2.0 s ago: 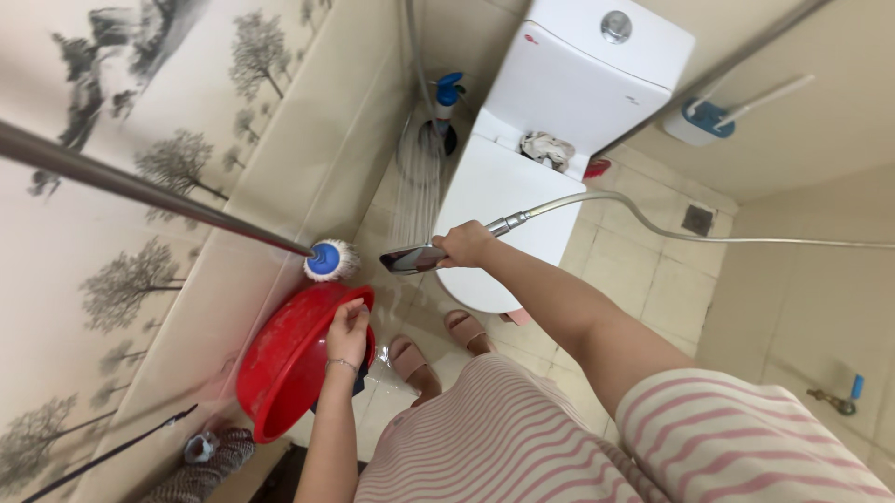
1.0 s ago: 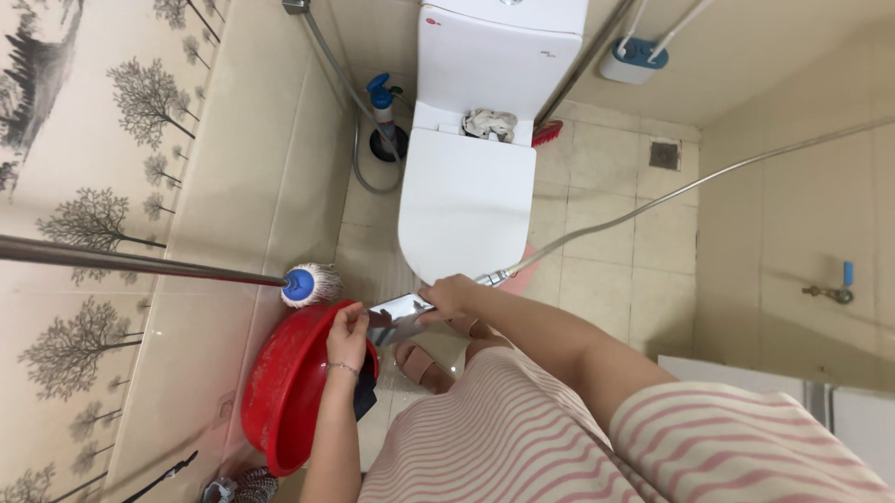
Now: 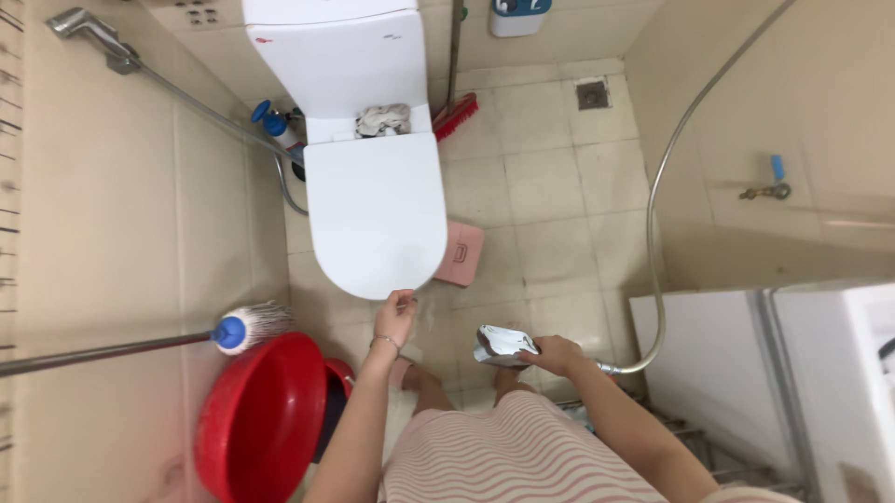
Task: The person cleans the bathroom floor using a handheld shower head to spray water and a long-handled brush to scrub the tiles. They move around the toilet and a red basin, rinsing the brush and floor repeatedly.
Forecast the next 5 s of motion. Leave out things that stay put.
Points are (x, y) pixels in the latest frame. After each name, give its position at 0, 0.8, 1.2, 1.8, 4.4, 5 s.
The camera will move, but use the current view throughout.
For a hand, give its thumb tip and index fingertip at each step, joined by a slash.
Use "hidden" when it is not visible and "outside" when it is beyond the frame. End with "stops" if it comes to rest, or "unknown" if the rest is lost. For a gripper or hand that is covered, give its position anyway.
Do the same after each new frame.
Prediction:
chrome handheld shower head: (509, 347) (607, 250) (629, 188) (647, 157) outside (200, 27)
long-handled red floor brush: (454, 56) (454, 56) (454, 56) outside (404, 166) (402, 178)
left hand: (413, 303)/(410, 296) (466, 170)/(460, 166) outside outside (432, 116)/(427, 121) (429, 128)/(428, 139)
right hand: (518, 357)/(532, 351) (621, 262)/(633, 274) (641, 201)/(645, 216) (658, 170)/(663, 188) outside (236, 30)/(244, 7)

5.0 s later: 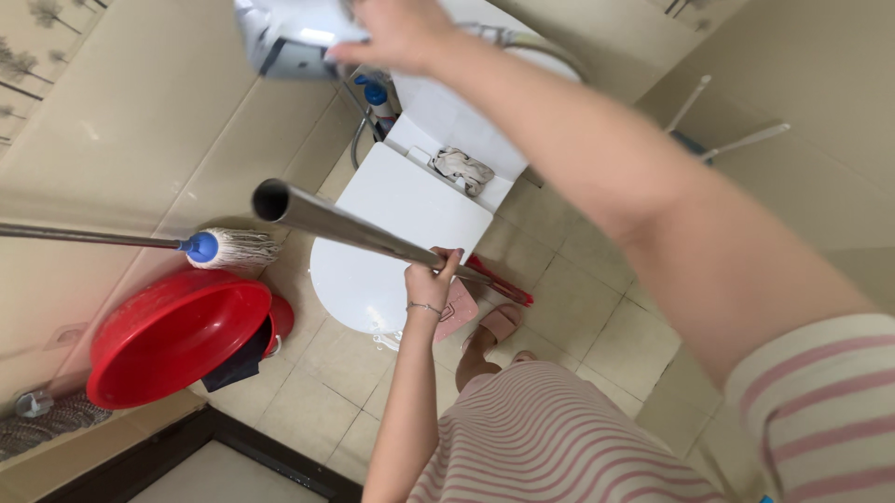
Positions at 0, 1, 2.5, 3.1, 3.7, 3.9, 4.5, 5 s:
chrome handheld shower head: (301, 38) (307, 249) (368, 231) (532, 249) (587, 375) (585, 385) (687, 307) (747, 261)
long-handled red floor brush: (417, 254) (376, 292) (420, 291) (473, 236) (560, 136) (567, 125) (508, 220) (508, 225)
left hand: (459, 253)/(454, 257) (428, 282)/(419, 281) (467, 281)/(460, 281) (517, 242)/(507, 250) (594, 162)/(573, 166) (602, 151)/(578, 154) (531, 227)/(524, 229) (532, 230)/(524, 233)
right hand: (332, 63)/(365, 37) (332, 263)/(351, 236) (389, 251)/(404, 234) (540, 271)/(556, 270) (591, 394)/(592, 412) (586, 402)/(583, 422) (686, 325)/(662, 334) (750, 285)/(710, 289)

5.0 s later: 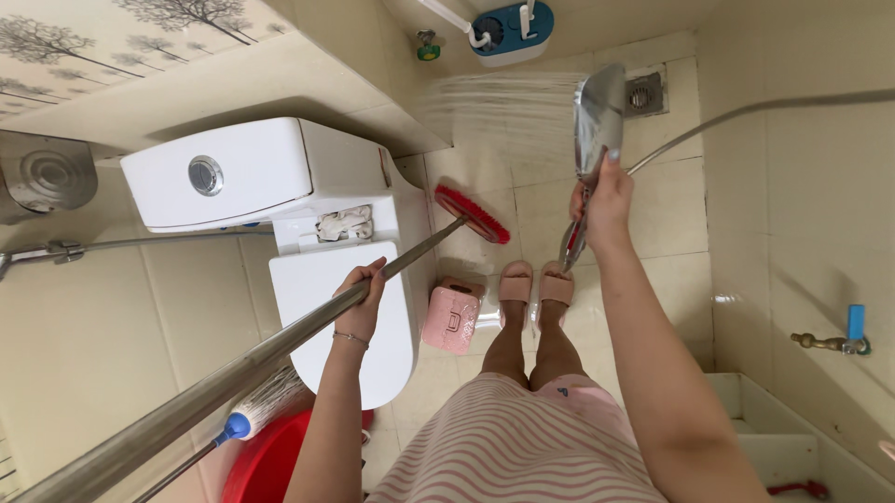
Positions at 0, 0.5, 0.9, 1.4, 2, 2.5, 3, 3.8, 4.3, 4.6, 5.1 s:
chrome handheld shower head: (598, 129) (592, 141) (608, 151) (590, 140) (585, 152) (604, 150) (602, 152) (629, 148) (646, 168) (669, 180) (647, 209)
long-handled red floor brush: (350, 296) (354, 289) (355, 288) (359, 287) (367, 285) (371, 284) (369, 274) (340, 117) (379, 119) (403, 141) (350, 304)
left hand: (383, 273)/(383, 278) (381, 267)/(383, 275) (378, 265)/(381, 274) (384, 265)/(386, 274) (393, 260)/(394, 272) (396, 262)/(398, 272) (405, 263)/(399, 259) (381, 130)/(370, 119) (423, 130)/(411, 129) (446, 152)/(432, 148) (383, 273)/(371, 277)
right hand: (617, 152)/(589, 182) (609, 161)/(578, 193) (621, 163)/(584, 183) (606, 153)/(574, 182) (602, 164)/(572, 192) (620, 164)/(587, 192) (619, 167)/(587, 194) (644, 166)/(611, 196) (662, 186)/(627, 213) (684, 199)/(645, 226) (664, 225)/(635, 254)

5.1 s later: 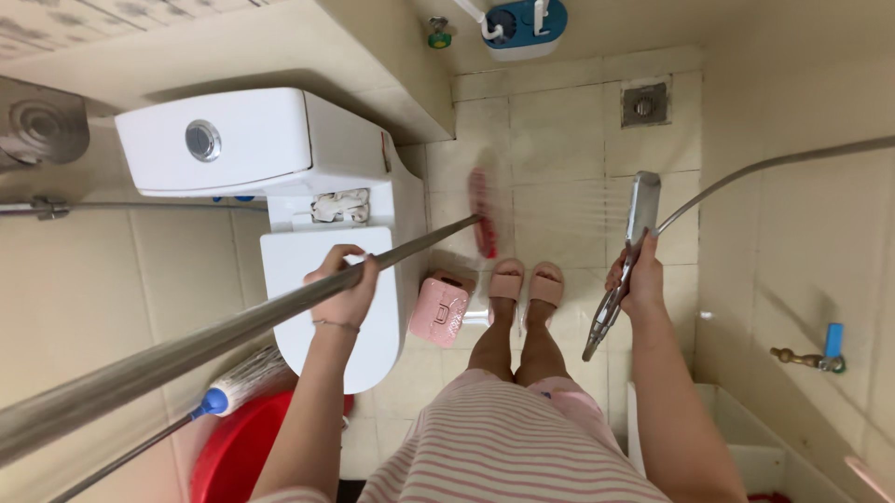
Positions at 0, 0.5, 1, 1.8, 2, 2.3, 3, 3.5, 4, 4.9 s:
chrome handheld shower head: (642, 214) (618, 213) (595, 224) (655, 234) (659, 234) (654, 252) (594, 311) (595, 297) (586, 303) (541, 279)
long-handled red floor brush: (340, 282) (322, 301) (296, 325) (419, 325) (440, 295) (401, 248) (350, 86) (345, 53) (347, 59) (378, 84)
left hand: (376, 254)/(363, 257) (352, 287)/(353, 281) (320, 299)/(326, 297) (439, 299)/(445, 289) (457, 260)/(454, 265) (418, 219)/(418, 215) (318, 60)/(345, 67) (305, 32)/(335, 40) (269, 13)/(321, 14) (526, 222)/(541, 235)
right hand: (657, 231)/(627, 257) (632, 227)/(610, 258) (613, 235)/(597, 267) (671, 249)/(643, 279) (676, 254)/(650, 283) (668, 268)/(654, 297) (603, 320)/(615, 351) (606, 312)/(606, 336) (598, 314)/(604, 341) (560, 296)/(553, 314)

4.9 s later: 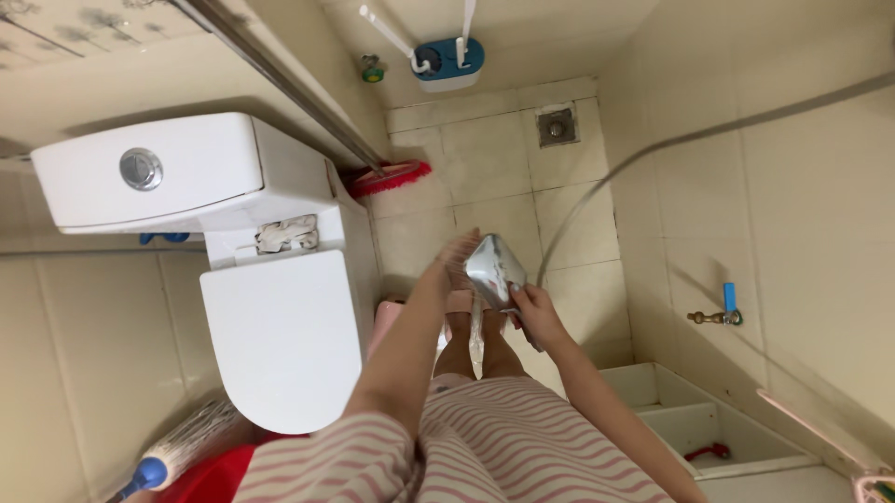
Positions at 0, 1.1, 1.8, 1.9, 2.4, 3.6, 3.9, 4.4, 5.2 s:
chrome handheld shower head: (496, 274) (731, 294) (696, 378) (660, 399) (555, 465) (511, 462) (533, 493) (530, 459) (365, 312)
left hand: (476, 227)/(490, 238) (511, 245)/(515, 238) (603, 401)/(626, 361) (585, 408)/(599, 377) (505, 471)/(520, 445) (459, 465)/(461, 444) (476, 488)/(480, 466) (479, 452)/(480, 433) (402, 358)/(388, 347)
right hand: (516, 286)/(512, 305) (686, 315)/(692, 324) (663, 389)/(648, 358) (667, 429)/(642, 381) (596, 483)/(571, 445) outside/(542, 481) (577, 497)/(556, 467) (599, 452)/(582, 443) (574, 435)/(560, 421)

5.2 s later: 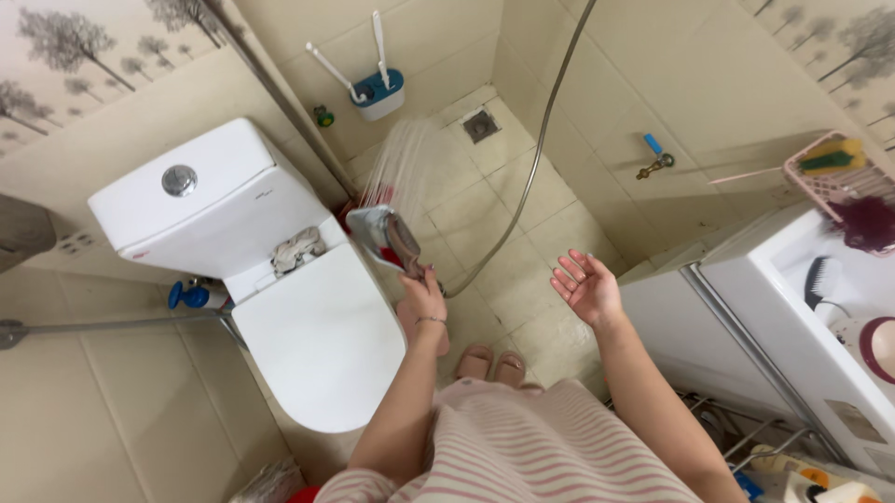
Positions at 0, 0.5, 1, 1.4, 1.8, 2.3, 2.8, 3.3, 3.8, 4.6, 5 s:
chrome handheld shower head: (386, 240) (531, 266) (565, 283) (502, 286) (512, 261) (547, 189) (537, 110) (580, 24) outside outside outside
left hand: (430, 266)/(416, 269) (495, 301)/(485, 289) (525, 321)/(514, 309) (477, 331)/(463, 322) (494, 309)/(481, 298) (522, 243)/(510, 231) (517, 166)/(502, 165) (564, 93)/(545, 94) outside (546, 89)/(521, 76) (523, 109)/(500, 96)
right hand: (589, 257)/(574, 254) (588, 250)/(570, 253) (620, 256)/(603, 264) (611, 253)/(595, 261) (580, 244)/(566, 254) (552, 177)/(542, 182) outside outside (700, 31)/(686, 24) outside outside

